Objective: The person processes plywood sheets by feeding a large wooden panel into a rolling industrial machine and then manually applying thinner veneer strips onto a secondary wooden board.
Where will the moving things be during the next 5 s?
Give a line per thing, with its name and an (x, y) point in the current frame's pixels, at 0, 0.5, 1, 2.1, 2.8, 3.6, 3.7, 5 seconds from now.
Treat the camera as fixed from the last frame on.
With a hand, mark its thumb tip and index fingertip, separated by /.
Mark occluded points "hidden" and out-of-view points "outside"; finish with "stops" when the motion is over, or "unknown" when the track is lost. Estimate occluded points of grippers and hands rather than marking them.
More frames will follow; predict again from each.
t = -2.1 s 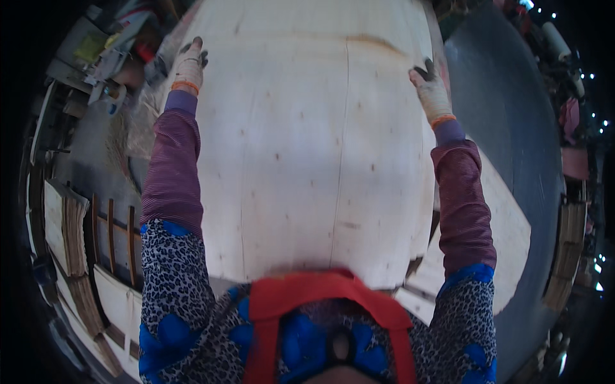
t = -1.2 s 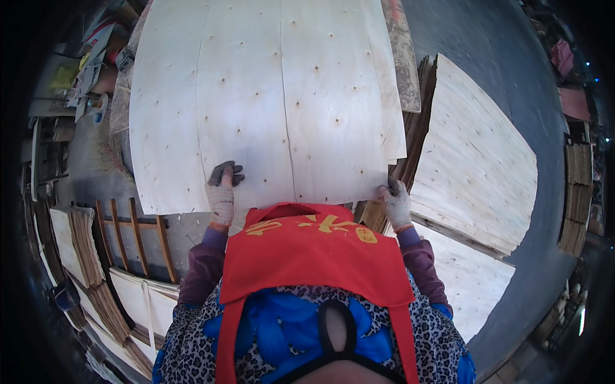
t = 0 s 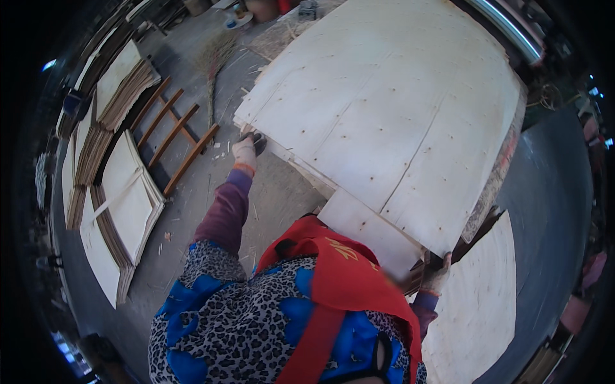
wide split veneer sheet with small knots: (384, 115) (410, 83) (430, 45) hidden hidden hidden hidden hidden
veneer strip with small dark knots: (370, 230) (370, 230) (370, 230) (429, 142) (461, 122) (456, 103) (455, 106) (462, 53)
veneer strip with brown knots: hidden hidden (382, 69) (382, 69) (382, 69) (357, 43) (357, 46) (411, 17)
left hand: (250, 134)/(252, 133) (266, 95)/(263, 100) (300, 20)/(297, 25) (353, 159)/(348, 147) (385, 151)/(382, 146) (331, 130)/(323, 106) (334, 128)/(321, 112) (353, 75)/(351, 73)
right hand: (452, 254)/(445, 243) (454, 234)/(449, 231) (500, 165)/(494, 166) (406, 269)/(405, 265) (434, 246)/(433, 244) (459, 215)/(461, 215) (457, 216)/(457, 214) (454, 174)/(448, 173)

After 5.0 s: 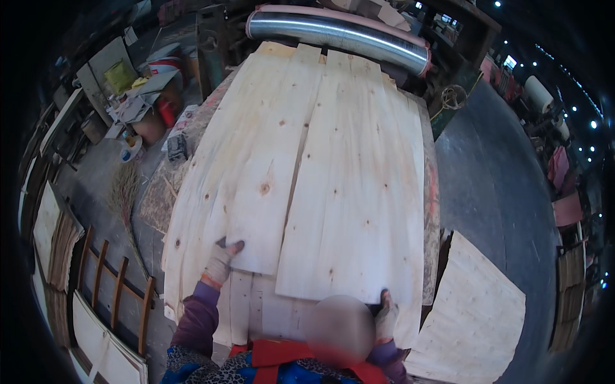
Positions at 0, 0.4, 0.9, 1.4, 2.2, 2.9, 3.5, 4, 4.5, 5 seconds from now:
veneer strip with small dark knots: (351, 173) (346, 141) (354, 111) (339, 86) hidden hidden hidden hidden hidden hidden
veneer strip with brown knots: (272, 158) (261, 125) (263, 96) hidden hidden hidden hidden hidden hidden hidden
knotty veneer strip with ragged end: hidden hidden (231, 228) (219, 218) (209, 231) (210, 236) (208, 242) (213, 242) (215, 244) (208, 243)
veneer strip with large knothole: (293, 274) (293, 274) (293, 274) (293, 274) (293, 274) (317, 238) (364, 230) (360, 230) (353, 230) (347, 257)
left hand: (244, 242)/(242, 232) (233, 181)/(232, 175) (237, 141)/(234, 135) (160, 282)/(153, 279) (164, 328)/(168, 312) (178, 310)/(167, 308) (157, 322)/(157, 313) (183, 305)/(156, 306) (246, 306)/(230, 278) (186, 315)/(174, 310)
right hand: (387, 291)/(381, 287) (393, 226)/(392, 224) (401, 161)/(397, 163) (279, 281)/(274, 275) (252, 291)/(248, 283) (356, 318)/(354, 317) (421, 312)/(417, 306) (410, 314)/(405, 311) (403, 329)/(403, 322) (259, 305)/(257, 290)

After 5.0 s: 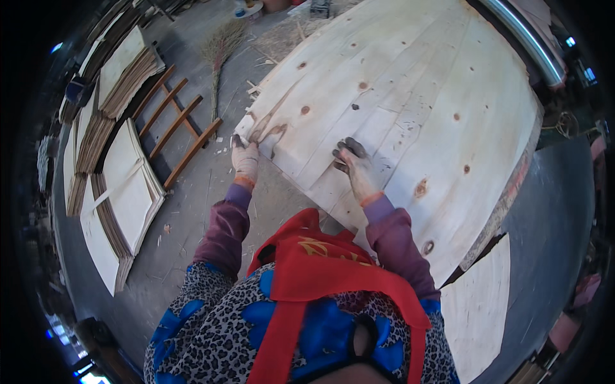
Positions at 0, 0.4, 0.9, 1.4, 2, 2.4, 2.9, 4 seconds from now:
knotty veneer strip with ragged end: (322, 82) (317, 70) (342, 86) (349, 88) (374, 52) (389, 37) (411, 15) (437, 9)
veneer strip with large knothole: (452, 154) (452, 154) (452, 154) (442, 170) (459, 140) (473, 135) (487, 97) (502, 54)
left hand: (252, 142)/(242, 134) (240, 140)/(235, 133) (308, 151)/(305, 133) (303, 151)/(298, 129) (300, 140)/(296, 117) (312, 117)/(309, 96) (348, 70)/(341, 55) (379, 57)/(379, 55)
right hand: (346, 151)/(347, 141) (311, 117)/(310, 125) (398, 199)/(393, 193) (423, 274)/(428, 272) (425, 267)/(425, 264) (427, 276)/(435, 269) (479, 219)/(475, 213) (482, 180)/(479, 177)

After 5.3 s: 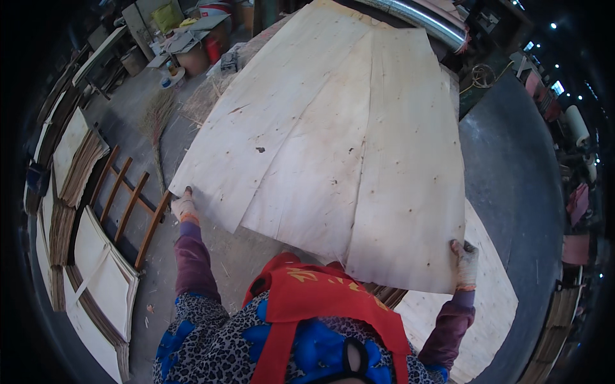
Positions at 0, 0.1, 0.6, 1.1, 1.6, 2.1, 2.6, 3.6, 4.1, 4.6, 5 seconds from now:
pale smooth veneer strip: (259, 120) (260, 119) (238, 113) (269, 84) (302, 77) (307, 63) (317, 42) hidden hidden hidden hidden
pale veneer strip with tiny knots: (408, 158) (407, 163) (407, 166) (406, 146) (376, 121) (398, 98) (409, 70) hidden hidden hidden hidden
large veneer sheet with dark marks: (312, 173) (312, 173) (312, 173) (312, 173) (312, 173) (312, 173) (312, 173) (339, 172) (353, 162) (336, 160) (305, 155)
left hand: (189, 187)/(181, 195) (186, 188)/(177, 194) (169, 141)/(164, 139) (181, 122)/(177, 121) (225, 126)/(221, 130) (238, 95)/(234, 100) (271, 55)/(272, 59) (212, 177)/(214, 175) (299, 255)/(301, 224) (318, 256)/(329, 226) (300, 251)/(297, 226)
right hand: (455, 241)/(452, 243) (450, 246)/(447, 246) (445, 253)/(441, 252) (450, 230)/(441, 228) (379, 234)/(381, 227) (433, 180)/(430, 179) (446, 118)/(444, 123) (421, 271)/(421, 267) (435, 257)/(428, 254) (475, 209)/(457, 204) (449, 165)/(444, 163)

